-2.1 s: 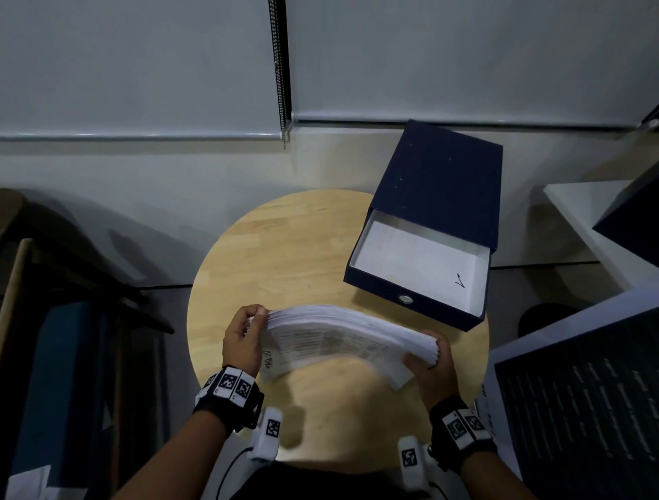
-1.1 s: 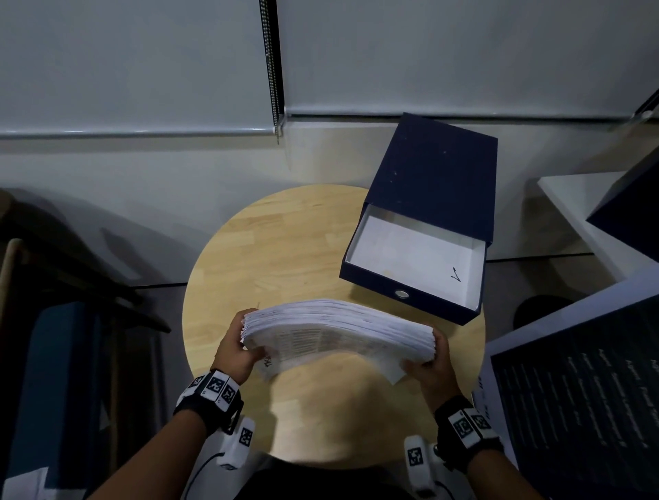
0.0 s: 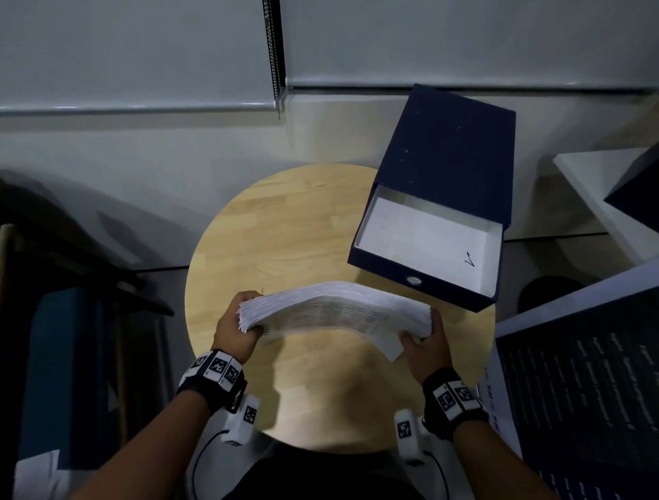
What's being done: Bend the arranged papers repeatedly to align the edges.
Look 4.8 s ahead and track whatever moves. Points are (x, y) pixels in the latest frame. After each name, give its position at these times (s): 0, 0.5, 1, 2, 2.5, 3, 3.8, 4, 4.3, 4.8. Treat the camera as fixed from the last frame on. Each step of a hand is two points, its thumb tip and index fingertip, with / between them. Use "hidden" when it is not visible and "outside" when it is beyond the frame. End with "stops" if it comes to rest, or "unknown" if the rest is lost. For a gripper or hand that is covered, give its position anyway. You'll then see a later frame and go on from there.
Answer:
stack of printed papers: (335, 309) (335, 307) (332, 305) (333, 306) (345, 311) (308, 293) (306, 287) (306, 289) (305, 282) (306, 279)
left hand: (261, 331)/(262, 303) (252, 283)/(263, 289) (270, 318)/(265, 296) (265, 314)/(265, 298) (276, 295)/(294, 287) (264, 275)/(256, 250) (277, 289)/(260, 264) (276, 283)/(258, 261) (276, 279)/(267, 266) (273, 280)/(266, 257)
right hand: (400, 334)/(417, 308) (413, 299)/(410, 303) (358, 314)/(364, 281) (331, 319)/(327, 267) (322, 311)/(316, 263) (341, 277)/(354, 253) (336, 289)/(360, 270) (347, 284)/(359, 256) (284, 286)/(293, 213) (278, 292)/(273, 227)

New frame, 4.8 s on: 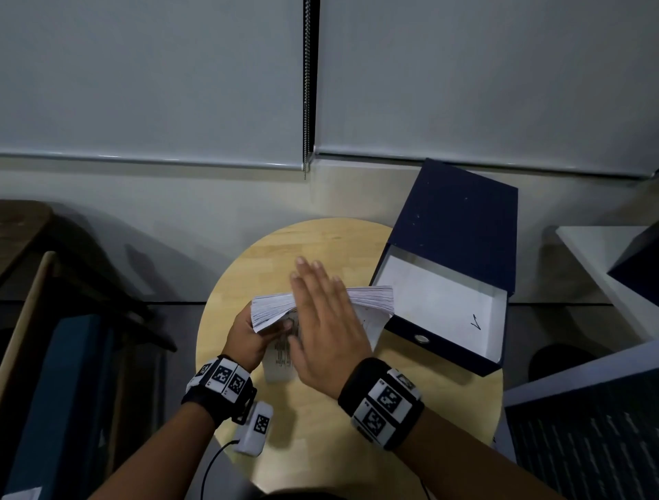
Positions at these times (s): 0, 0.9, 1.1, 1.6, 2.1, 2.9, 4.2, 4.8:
stack of printed papers: (321, 328) (317, 341) (319, 339) (315, 324) (316, 329) (320, 335) (321, 331) (315, 339)
left hand: (289, 326)/(285, 303) (291, 329)/(286, 307) (281, 311)/(275, 307) (267, 275)/(271, 278) (279, 320)/(263, 307) (289, 362)/(276, 363) (289, 325)/(283, 308) (281, 315)/(279, 299)
right hand: (295, 338)/(298, 278) (360, 321)/(355, 292) (362, 320)/(366, 310) (360, 300)/(370, 294) (351, 321)/(364, 308) (347, 340)/(355, 337) (273, 348)/(269, 282) (352, 315)/(367, 269)

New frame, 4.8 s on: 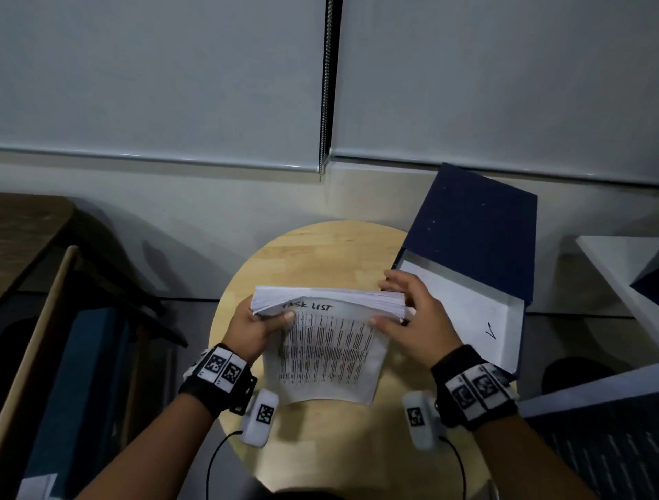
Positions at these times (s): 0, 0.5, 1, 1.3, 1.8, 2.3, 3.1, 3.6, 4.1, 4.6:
stack of printed papers: (327, 342) (319, 326) (312, 337) (308, 343) (310, 342) (310, 338) (313, 340) (319, 340) (320, 329) (313, 344)
left hand: (294, 317)/(293, 301) (297, 316)/(282, 298) (288, 341)/(278, 321) (277, 322)/(265, 312) (256, 297)/(266, 308) (255, 290)/(270, 303) (286, 347)/(273, 327) (279, 362)/(274, 352) (286, 347)/(277, 344) (271, 315)/(270, 305)
right hand: (366, 320)/(382, 275) (349, 322)/(356, 309) (344, 340)/(351, 327) (346, 321)/(358, 308) (365, 302)/(362, 311) (365, 299)/(361, 306) (342, 342)/(360, 325) (341, 347)/(359, 346) (348, 341)/(353, 341) (350, 332)/(368, 312)

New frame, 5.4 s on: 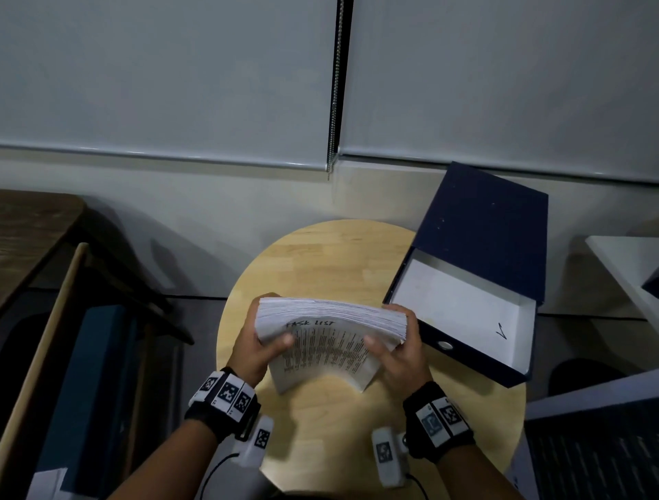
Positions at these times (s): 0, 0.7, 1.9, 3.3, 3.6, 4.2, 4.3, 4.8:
stack of printed papers: (327, 339) (331, 320) (345, 370) (354, 365) (354, 365) (355, 364) (354, 361) (353, 368)
left hand: (293, 335)/(284, 304) (302, 306)/(294, 289) (278, 336)/(287, 325) (292, 367)/(288, 353) (290, 362)/(284, 350) (285, 360)/(287, 344) (281, 361)/(287, 343) (286, 355)/(292, 342)
right hand: (365, 332)/(382, 309) (367, 315)/(383, 303) (442, 381)/(444, 358) (420, 392)/(424, 377) (418, 387)/(427, 374) (297, 379)/(290, 326) (293, 372)/(285, 323) (364, 384)/(375, 328)

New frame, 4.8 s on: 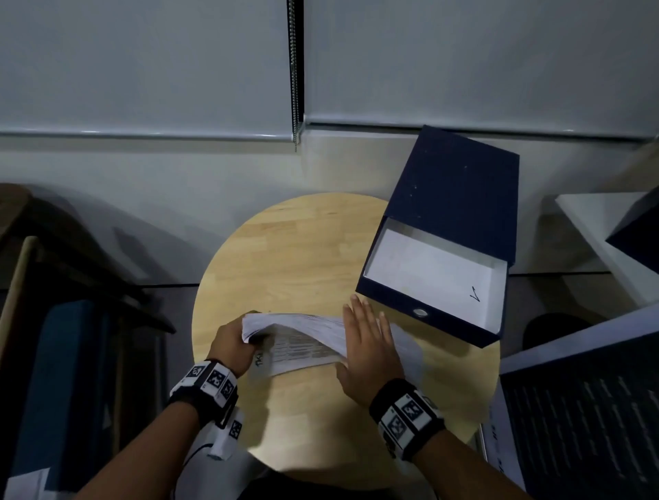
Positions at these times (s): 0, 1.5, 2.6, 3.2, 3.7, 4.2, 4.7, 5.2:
stack of printed papers: (329, 342) (313, 327) (299, 327) (310, 308) (310, 310) (310, 303) (307, 306) (305, 312)
left hand: (261, 336)/(267, 322) (256, 275)/(264, 286) (206, 229)/(242, 254) (279, 303)/(252, 278) (246, 263)/(258, 283) (278, 291)/(254, 264) (271, 291)/(253, 274) (238, 265)/(248, 289)
right hand: (341, 357)/(348, 301) (371, 277)/(366, 291) (329, 304)/(339, 289) (340, 293)/(365, 271) (369, 268)/(363, 278) (348, 293)/(363, 272) (341, 295)/(357, 276) (367, 269)/(360, 280)

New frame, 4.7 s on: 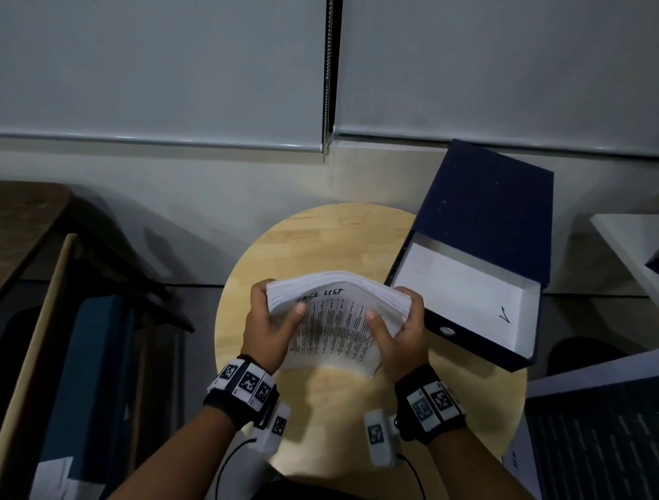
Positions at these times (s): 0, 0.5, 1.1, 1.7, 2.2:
left hand: (302, 303)/(283, 285) (271, 275)/(278, 299) (306, 309)/(291, 298) (309, 320)/(291, 296) (273, 289)/(281, 297)
right hand: (370, 311)/(388, 292) (399, 286)/(390, 296) (378, 311)/(388, 300) (373, 317)/(392, 298) (396, 297)/(389, 304)

